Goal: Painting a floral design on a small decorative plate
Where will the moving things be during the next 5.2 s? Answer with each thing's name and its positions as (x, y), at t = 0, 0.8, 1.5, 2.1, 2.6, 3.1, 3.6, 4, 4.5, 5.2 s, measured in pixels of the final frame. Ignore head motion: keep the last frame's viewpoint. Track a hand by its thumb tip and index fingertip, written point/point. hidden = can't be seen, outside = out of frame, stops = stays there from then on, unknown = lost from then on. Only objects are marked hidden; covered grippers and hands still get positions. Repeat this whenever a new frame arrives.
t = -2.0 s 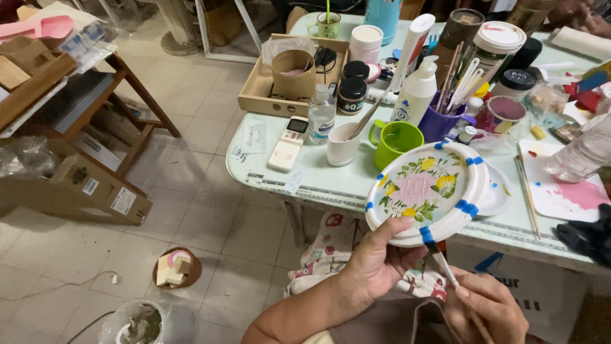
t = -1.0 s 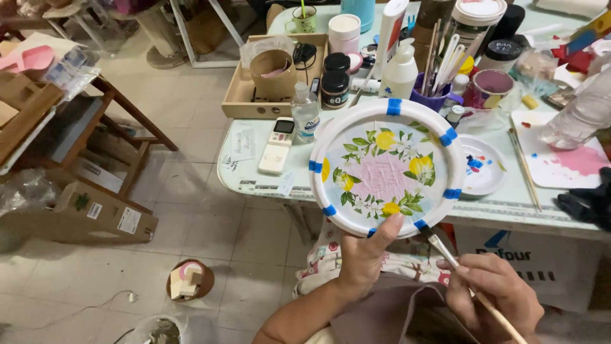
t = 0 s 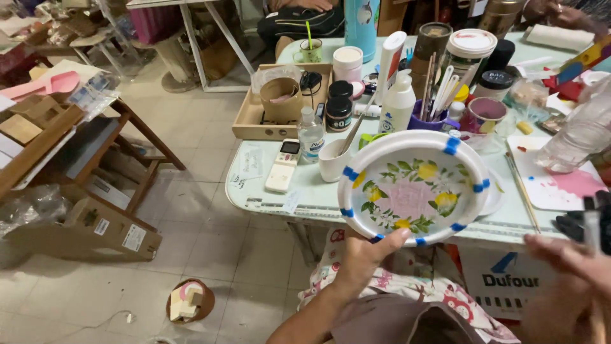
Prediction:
round lemon-patterned plate with blue-striped rim: (413, 188) (437, 182) (402, 183) (401, 175) (427, 191) (423, 187) (416, 190) (425, 198) stops
wooden-handled flat paintbrush: (595, 272) (551, 270) (528, 269) (496, 292) (480, 298) (478, 300) (466, 299) (469, 299) (469, 298) (465, 294)
left hand: (407, 234)/(394, 201) (365, 218)/(346, 175) (399, 230)/(390, 216) (387, 215)/(371, 184) (405, 230)/(401, 217) (402, 227)/(391, 201) (394, 229)/(388, 206) (402, 233)/(400, 214) (403, 233)/(398, 216) (402, 230)/(399, 208)
right hand: (534, 245)/(529, 246) (489, 221)/(501, 198) (527, 240)/(506, 220) (471, 278)/(474, 269) (459, 271)/(467, 273) (449, 269)/(449, 270) (436, 274)/(444, 271) (440, 266)/(445, 268) stops

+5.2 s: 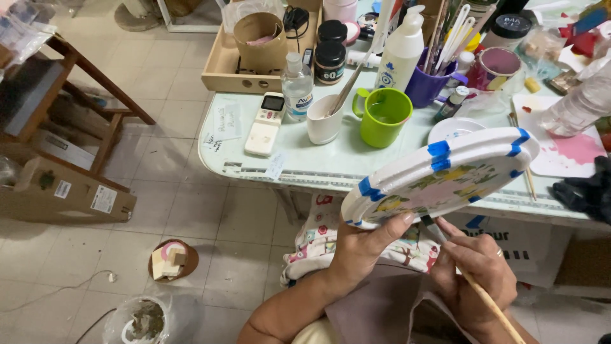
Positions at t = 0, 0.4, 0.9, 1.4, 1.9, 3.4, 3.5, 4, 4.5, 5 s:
round lemon-patterned plate with blue-striped rim: (440, 178) (440, 176) (436, 174) (429, 168) (419, 159) (400, 152) stops
wooden-handled flat paintbrush: (475, 285) (475, 285) (474, 283) (474, 284) (474, 285) (468, 286) (467, 286) stops
left hand: (410, 216)/(408, 189) (411, 216)/(407, 195) (410, 214)/(403, 182) (404, 213)/(397, 187) (399, 207)/(381, 165) (389, 196)/(371, 157) (390, 195)/(372, 160) (389, 196)/(369, 157) stops
right hand: (444, 250)/(452, 252) (444, 246)/(451, 249) (442, 244)/(444, 249) (441, 250)/(435, 257) (453, 253)/(457, 258) (442, 266)/(454, 262) (439, 264)/(454, 262) (438, 255)/(453, 262) (438, 255)/(451, 261) (439, 258)/(448, 260)

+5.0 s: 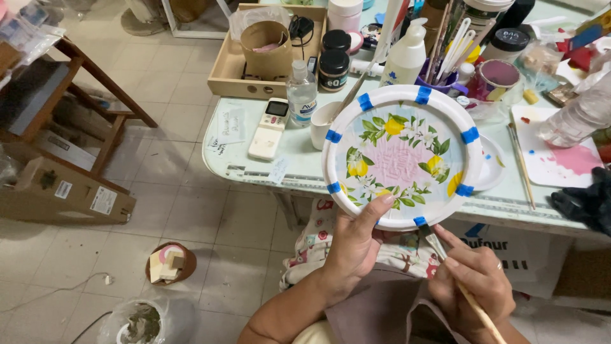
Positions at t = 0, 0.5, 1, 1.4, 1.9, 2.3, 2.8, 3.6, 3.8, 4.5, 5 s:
round lemon-patterned plate with blue-striped rim: (402, 158) (397, 156) (400, 158) (400, 159) (393, 155) (391, 158) (393, 158) (390, 158) (392, 158) stops
wooden-handled flat paintbrush: (464, 290) (470, 291) (465, 291) (461, 288) (475, 294) (483, 289) (473, 287) (467, 285) stops
left hand: (390, 199)/(371, 161) (388, 197)/(367, 160) (389, 201)/(362, 159) (390, 201)/(362, 161) (385, 199)/(365, 162) (395, 206)/(367, 156) (396, 207)/(367, 158) (401, 209)/(367, 160) stops
right hand: (440, 263)/(449, 264) (450, 274)/(456, 269) (446, 263)/(455, 273) (443, 260)/(449, 265) (464, 277)/(457, 283) (455, 262)/(460, 264) (441, 257)/(454, 256) stops

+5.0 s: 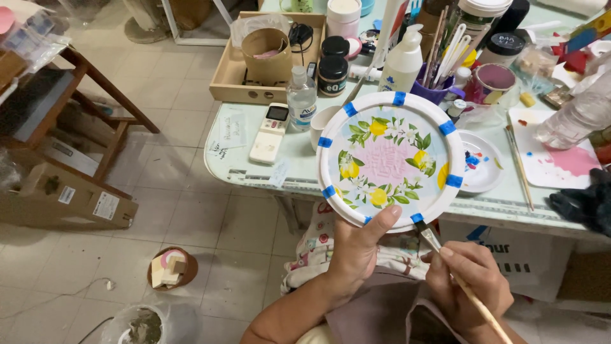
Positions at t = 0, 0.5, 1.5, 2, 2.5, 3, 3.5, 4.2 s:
round lemon-patterned plate with blue-striped rim: (390, 161) (389, 161) (388, 161) (386, 161) (408, 173) stops
left hand: (398, 210)/(368, 160) (397, 211)/(367, 162) (396, 211)/(366, 163) (389, 206)/(365, 161) (391, 202)/(391, 182) stops
right hand: (438, 256)/(448, 255) (436, 255)/(450, 258) (436, 256)/(444, 258) (446, 265)/(456, 269) (440, 265)/(450, 253) (429, 256)/(444, 251) (425, 255)/(440, 254) (430, 253)/(443, 255)

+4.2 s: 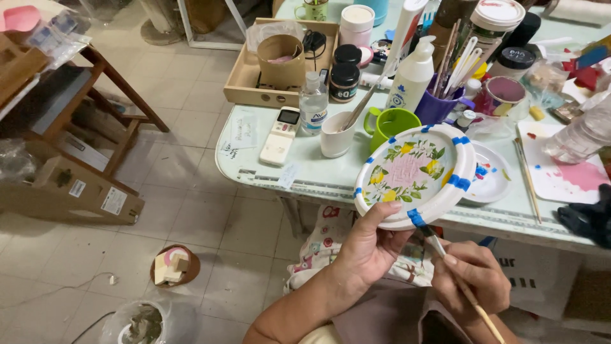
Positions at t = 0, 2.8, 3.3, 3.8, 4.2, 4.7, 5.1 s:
round lemon-patterned plate with blue-striped rim: (415, 177) (486, 226) (488, 228) (484, 200) (498, 220) (501, 224) (522, 202)
wooden-handled flat paintbrush: (464, 288) hidden hidden hidden outside (592, 295) (595, 288)
left hand: (398, 205)/(397, 187) (436, 244)/(456, 246) (441, 243)/(462, 242) (438, 232)/(410, 191) (452, 245)/(425, 202) (454, 246)/(429, 204) (485, 262)/(482, 218)

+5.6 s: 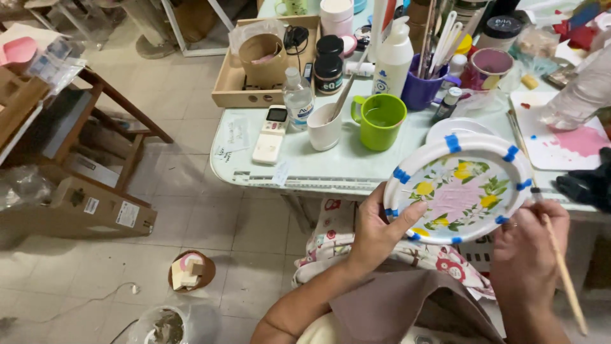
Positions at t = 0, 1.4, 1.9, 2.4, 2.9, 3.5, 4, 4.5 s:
round lemon-patterned plate with blue-striped rim: (458, 188) (426, 248) (424, 249) (424, 250) (424, 250) (422, 251) (423, 253) (427, 257)
wooden-handled flat paintbrush: (558, 256) (550, 197) (550, 191) (550, 194) (536, 221) (537, 205) (540, 192) (557, 175)
left hand: (423, 206)/(419, 188) (419, 234)/(413, 219) (420, 235)/(414, 219) (420, 235)/(414, 220) (418, 233)/(412, 219) (417, 235)/(412, 219) (421, 239)/(415, 223) (421, 246)/(416, 229)
right hand: (519, 215)/(534, 204) (482, 207)/(480, 214) (475, 207)/(470, 212) (476, 210)/(473, 212) (490, 221)/(490, 220) (484, 210)/(486, 211) (475, 210)/(475, 212) (499, 197)/(494, 206)

